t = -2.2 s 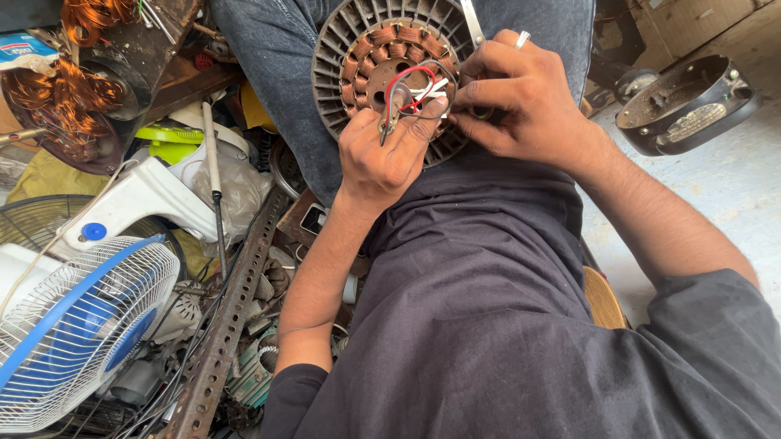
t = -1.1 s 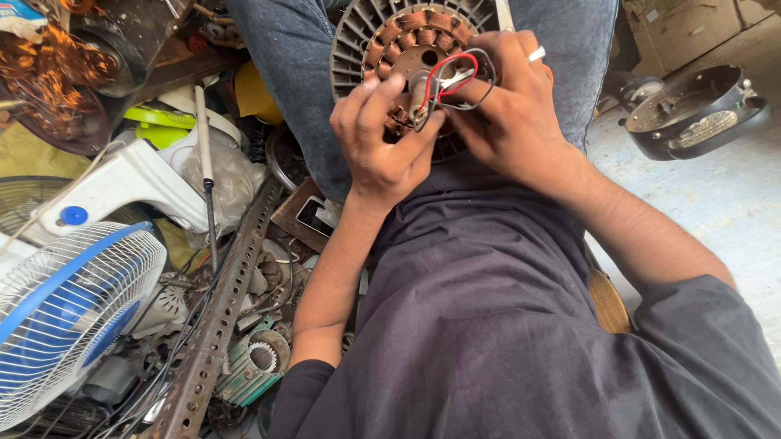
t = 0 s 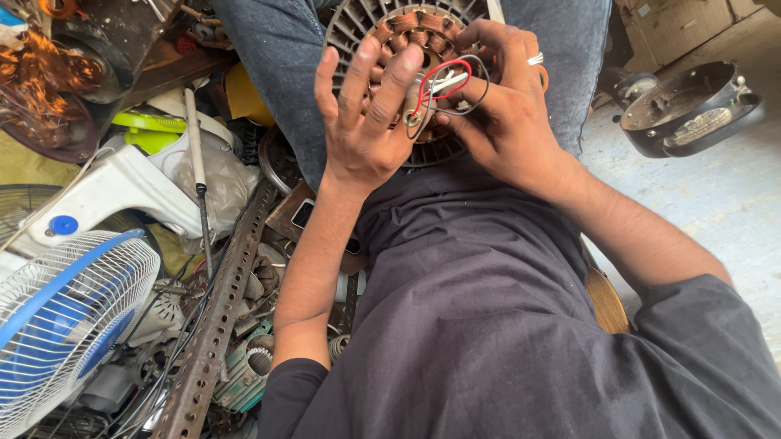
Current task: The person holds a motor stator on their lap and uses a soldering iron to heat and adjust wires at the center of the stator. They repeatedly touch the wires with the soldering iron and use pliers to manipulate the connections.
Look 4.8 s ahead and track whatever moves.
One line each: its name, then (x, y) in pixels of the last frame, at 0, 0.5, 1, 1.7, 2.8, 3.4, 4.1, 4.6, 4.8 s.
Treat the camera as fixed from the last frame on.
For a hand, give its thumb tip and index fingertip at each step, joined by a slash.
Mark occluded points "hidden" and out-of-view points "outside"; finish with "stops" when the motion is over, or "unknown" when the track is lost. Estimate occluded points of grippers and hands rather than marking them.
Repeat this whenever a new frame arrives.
copper-wound motor stator: (416, 67) (417, 65) (419, 69) (419, 68) (404, 47) (398, 58) (407, 56) (403, 61) (401, 62)
left hand: (427, 93)/(425, 76) (426, 92)/(423, 77) (428, 95)/(425, 84) (433, 100)/(423, 96) (431, 118)/(414, 113) (439, 109)/(424, 101) (426, 113)/(424, 113) (429, 110)/(428, 101) (431, 114)/(426, 110)
right hand: (441, 117)/(445, 95) (446, 109)/(451, 94) (441, 115)/(451, 99) (442, 117)/(449, 97) (491, 86)/(478, 62) (477, 104)/(449, 81) (484, 113)/(451, 87) (482, 116)/(445, 94) (481, 118)/(460, 101)

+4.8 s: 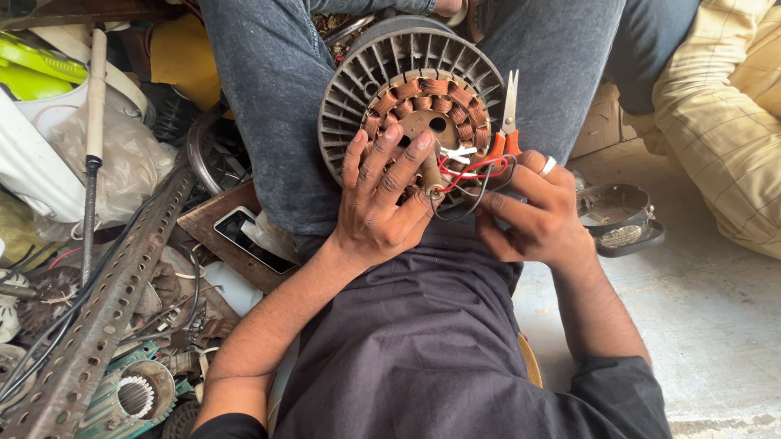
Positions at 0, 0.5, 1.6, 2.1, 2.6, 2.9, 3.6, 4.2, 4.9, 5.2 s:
copper-wound motor stator: (427, 132) (439, 161) (419, 203) (427, 187) (424, 188) (421, 187) (435, 185) (437, 177) (444, 179) (450, 179)
red and black lead wires: (471, 179) (484, 188) (478, 225) (475, 195) (471, 200) (471, 197) (464, 196) (460, 189) (443, 209) (463, 229)
left hand: (438, 190)/(435, 184) (448, 226)/(441, 197) (455, 226)/(459, 217) (446, 216)/(449, 201) (442, 217)/(447, 200) (447, 224)/(447, 203) (469, 218)/(457, 202) (465, 209)/(448, 189) (461, 232)/(429, 223) (480, 243)/(464, 244)
right hand: (487, 212)/(478, 194) (510, 205)/(509, 184) (527, 215)/(507, 188) (467, 197)/(470, 179) (457, 195)/(466, 186) (470, 190)/(472, 178) (482, 185)/(484, 177) (476, 183)/(476, 180) (470, 188)/(480, 178) (474, 188)/(483, 177)

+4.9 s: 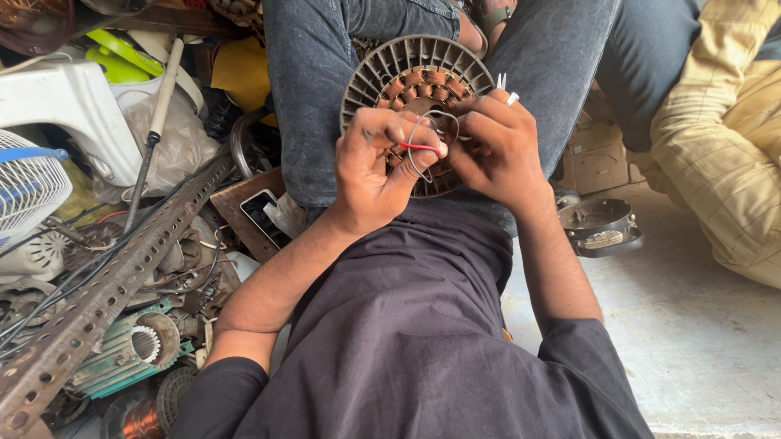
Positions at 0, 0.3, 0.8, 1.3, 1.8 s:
copper-wound motor stator: (426, 116) (431, 115) (436, 111) (449, 104) (432, 120)
red and black lead wires: (423, 145) (440, 164) (421, 151) (430, 132) (427, 128)
left hand: (434, 152)/(406, 136) (450, 163)/(434, 152) (443, 157)/(418, 143) (449, 137)/(425, 108) (446, 128)/(423, 98)
right hand: (451, 143)/(460, 131) (455, 143)/(462, 130) (459, 134)/(470, 130) (451, 151)/(462, 133) (436, 163)/(444, 152)

